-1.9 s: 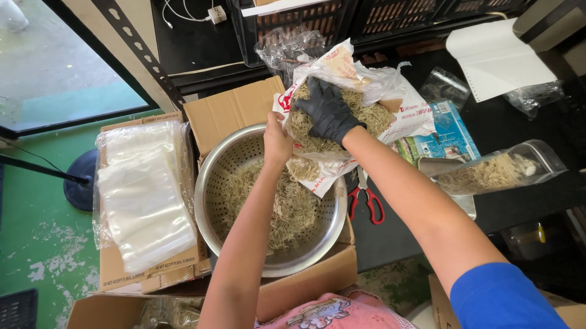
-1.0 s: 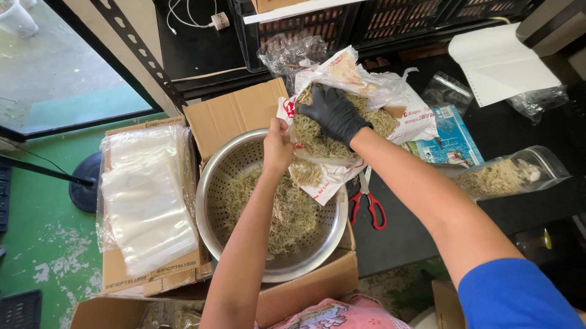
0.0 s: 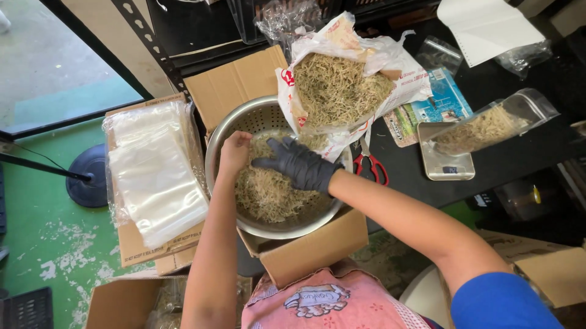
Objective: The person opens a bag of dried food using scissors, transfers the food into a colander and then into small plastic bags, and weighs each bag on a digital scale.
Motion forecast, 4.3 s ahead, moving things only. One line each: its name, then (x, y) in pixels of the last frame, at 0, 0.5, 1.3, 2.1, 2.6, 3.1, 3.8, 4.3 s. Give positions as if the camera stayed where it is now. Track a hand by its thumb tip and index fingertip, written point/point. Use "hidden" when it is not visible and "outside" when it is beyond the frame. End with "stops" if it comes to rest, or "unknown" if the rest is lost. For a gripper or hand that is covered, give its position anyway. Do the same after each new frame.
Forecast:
handful of dried strands: hidden hidden hidden (313, 79) (319, 90) (262, 159) hidden hidden
left hand: (246, 142)/(253, 137) (316, 119)/(305, 97) (302, 128)/(310, 103) (305, 131)/(312, 107) (307, 128)/(308, 99) (240, 159)/(250, 137) (340, 155)/(351, 145) (349, 162)/(343, 143)
right hand: (293, 176)/(252, 161) (332, 123)/(313, 91) (331, 107)/(318, 94) (328, 92)/(327, 81) (324, 91)/(319, 84) (266, 179)/(249, 147) (373, 139)/(375, 131) (376, 151)/(375, 136)

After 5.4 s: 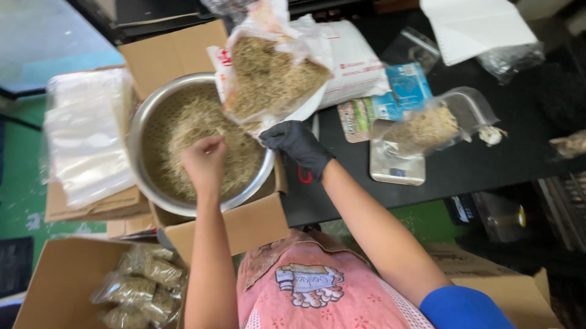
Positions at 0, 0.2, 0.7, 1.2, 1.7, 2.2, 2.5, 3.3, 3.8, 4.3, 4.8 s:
clear zip bag of dried strands: (435, 125) (435, 125) (435, 125) (435, 125) (431, 128) (378, 107) (191, 105) (152, 124) (165, 123) (156, 115) (160, 115)
handful of dried strands: hidden hidden hidden hidden hidden hidden hidden (214, 132) (164, 76) (147, 86) hidden
left hand: (221, 147)/(222, 138) (190, 158)/(194, 141) (192, 155)/(193, 130) (290, 129)/(296, 124) (453, 98)/(443, 83) (389, 58)/(374, 68) (156, 57)/(147, 66) (110, 98)/(94, 102) (139, 76)/(128, 90) (129, 79)/(116, 94) (121, 84)/(134, 97)
right hand: (263, 141)/(263, 131) (222, 146)/(224, 137) (215, 166)/(205, 151) (312, 116)/(308, 106) (470, 103)/(460, 97) (392, 92)/(393, 82) (191, 64)/(172, 65) (210, 146)/(200, 123) (173, 101)/(153, 61) (159, 80)/(140, 67) (208, 113)/(214, 104)

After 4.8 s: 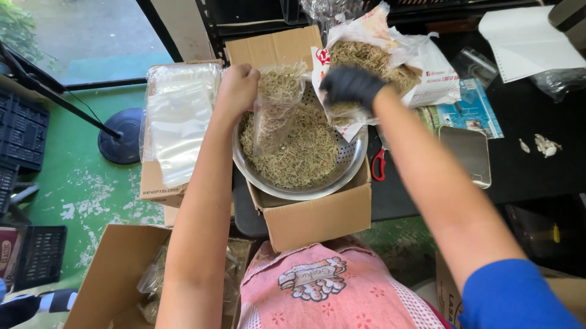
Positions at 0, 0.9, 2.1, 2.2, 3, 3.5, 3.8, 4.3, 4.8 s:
clear zip bag of dried strands: (277, 105) (285, 106) (284, 117) (286, 113) (284, 114) (374, 87) (489, 126) (503, 134) (528, 127)
handful of dried strands: hidden (340, 82) (288, 93) hidden hidden hidden hidden hidden hidden
left hand: (256, 75)/(261, 87) (268, 74)/(258, 85) (270, 85)/(264, 93) (272, 85)/(267, 94) (263, 77)/(277, 81) (379, 13)/(383, 18) (511, 72)/(509, 74) (507, 109)/(497, 109) (537, 91)/(520, 96)
right hand: (325, 105)/(326, 99) (360, 91)/(331, 58) (303, 97)/(284, 97) (308, 74)/(289, 74) (306, 94)/(290, 86) (401, 84)/(395, 73) (519, 125)/(508, 115) (543, 135)/(543, 140) (579, 118)/(576, 116)

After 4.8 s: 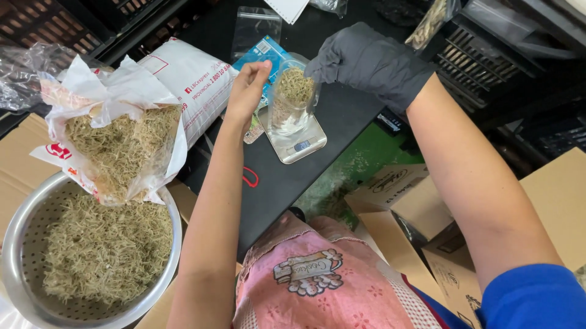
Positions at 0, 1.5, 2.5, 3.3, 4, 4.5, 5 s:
clear zip bag of dried strands: (292, 99) (276, 117) (276, 117) (276, 117) (276, 117) (274, 121) (289, 107)
left hand: (270, 62)/(271, 66) (185, 118)/(214, 116) (120, 229)/(121, 227) (114, 264)/(110, 251) (119, 258)/(116, 246) (160, 237)/(162, 227) (238, 183)/(251, 175)
right hand: (310, 78)/(315, 70) (250, 109)/(241, 95) (164, 210)/(168, 209) (137, 256)/(125, 226) (120, 236)/(117, 224) (260, 97)/(253, 82) (308, 76)/(305, 73)

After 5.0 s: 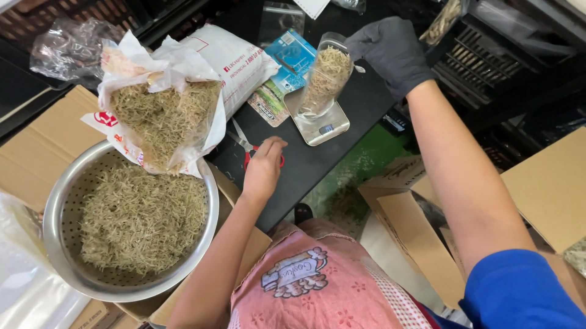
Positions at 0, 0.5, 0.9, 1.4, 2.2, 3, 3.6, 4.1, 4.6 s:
clear zip bag of dried strands: (326, 79) (328, 78) (324, 78) (324, 78) (281, 154) (298, 166) (302, 165) (303, 164) (292, 168)
red-handled scissors: (249, 149) (250, 148) (241, 149) stops
left hand: (272, 153)/(285, 145) (286, 168)/(287, 152) (253, 180)/(261, 163) (164, 197)/(165, 185) (290, 189)/(263, 152) (302, 212)/(277, 149) (301, 163)/(288, 132) (301, 147)/(301, 139) (288, 143)/(288, 145)
right hand: (350, 46)/(346, 44) (336, 41)/(340, 40) (325, 42)/(324, 32) (194, 179)/(190, 177) (292, 168)/(301, 163) (279, 185)/(279, 175) (289, 146)/(296, 134) (285, 131)/(275, 90) (263, 146)/(264, 135)

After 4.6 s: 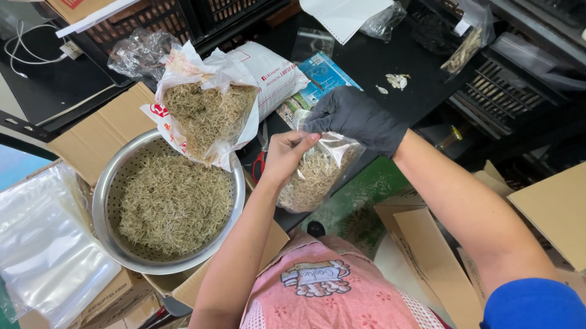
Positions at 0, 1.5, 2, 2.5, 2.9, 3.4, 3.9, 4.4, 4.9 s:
clear zip bag of dried strands: (316, 169) (331, 164) (332, 153) (403, 113) (405, 88) stops
empty clear zip bag: hidden hidden hidden hidden hidden hidden (31, 244) (53, 257) (17, 209)
left hand: (321, 133)/(320, 136) (335, 120)/(334, 121) (333, 112)/(331, 114) (398, 80)/(397, 78) (391, 81)/(382, 76) (306, 87)/(313, 86) (127, 214)/(138, 210) (97, 285)/(97, 275) (116, 218)/(110, 217)
right hand: (300, 132)/(301, 124) (357, 132)/(357, 125) (374, 129)/(373, 126) (425, 90)/(425, 87) (421, 67)/(423, 63) (311, 73)/(306, 68) (117, 222)/(109, 213) (85, 279)/(69, 262) (104, 204)/(106, 202)

